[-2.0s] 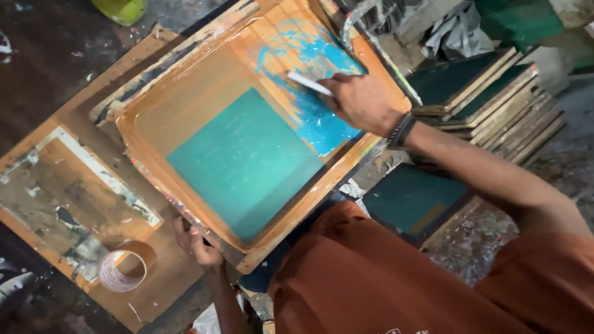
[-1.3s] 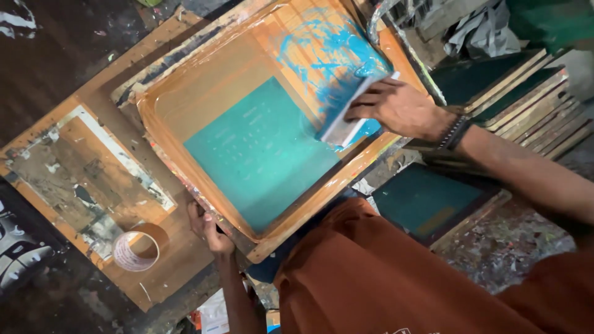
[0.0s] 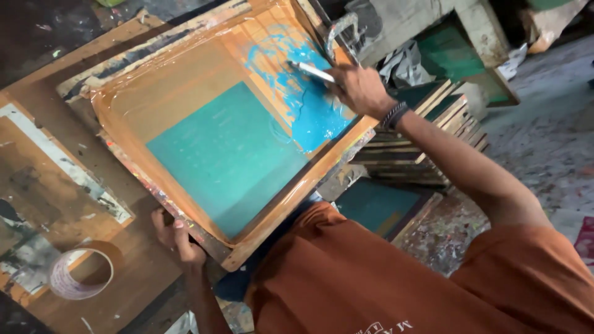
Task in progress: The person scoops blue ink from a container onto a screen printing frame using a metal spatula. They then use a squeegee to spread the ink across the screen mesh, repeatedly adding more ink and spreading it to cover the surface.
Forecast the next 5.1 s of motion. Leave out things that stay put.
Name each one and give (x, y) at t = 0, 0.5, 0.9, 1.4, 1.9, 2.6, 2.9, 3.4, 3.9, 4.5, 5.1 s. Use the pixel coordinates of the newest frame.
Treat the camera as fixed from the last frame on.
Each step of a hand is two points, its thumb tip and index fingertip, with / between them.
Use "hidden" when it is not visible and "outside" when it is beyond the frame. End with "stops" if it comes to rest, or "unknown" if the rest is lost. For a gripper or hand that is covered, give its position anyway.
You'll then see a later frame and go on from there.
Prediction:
white squeegee: (316, 72) (307, 79) (314, 95) (337, 109) (326, 67) (315, 105) (336, 59) (321, 94) (328, 53) (293, 79) (298, 77)
left hand: (177, 221)/(173, 204) (180, 218)/(175, 202) (175, 221)/(167, 204) (171, 220)/(174, 203) (169, 214)/(180, 206) (173, 214)/(178, 201) (174, 211)/(177, 198) (171, 214)/(176, 204) (171, 213)/(173, 198) (166, 217)/(170, 203) (165, 216)/(167, 198)
right hand: (328, 84)/(326, 73) (316, 94)/(321, 89) (333, 102)/(330, 93) (352, 117)/(336, 108) (336, 84)/(337, 74) (334, 114)/(321, 101) (344, 74)/(347, 72) (330, 108)/(327, 100) (335, 69)/(339, 69) (312, 77)/(294, 72) (313, 90)/(313, 77)

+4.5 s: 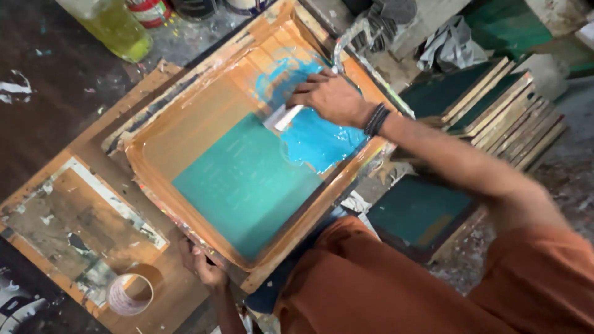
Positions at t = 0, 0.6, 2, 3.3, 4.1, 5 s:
white squeegee: (293, 107) (299, 104) (331, 113) (333, 128) (311, 98) (341, 81)
right hand: (312, 101)/(294, 100) (315, 113)/(314, 100) (352, 117)/(350, 111) (353, 136)/(340, 125) (327, 111)/(322, 97) (343, 97)/(353, 95)

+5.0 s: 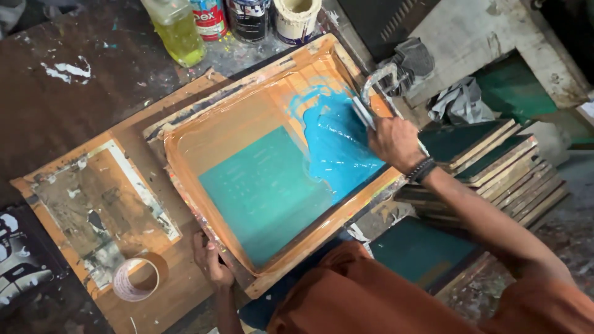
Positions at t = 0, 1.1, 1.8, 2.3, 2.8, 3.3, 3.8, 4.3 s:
white squeegee: (365, 114) (355, 103) (346, 142) (342, 155) (337, 142) (341, 134) (353, 162) (358, 155)
left hand: (210, 244)/(213, 230) (215, 243)/(217, 230) (208, 244)/(214, 233) (211, 242)/(217, 232) (209, 246)/(215, 234) (213, 248)/(223, 251) (210, 247)/(213, 237) (208, 247)/(215, 235)
right hand: (365, 128)/(373, 128) (359, 118)/(366, 119) (364, 143)/(343, 141) (357, 155)/(339, 153) (353, 153)/(347, 143) (348, 146)/(355, 144) (373, 164)/(361, 154) (381, 157)/(364, 150)

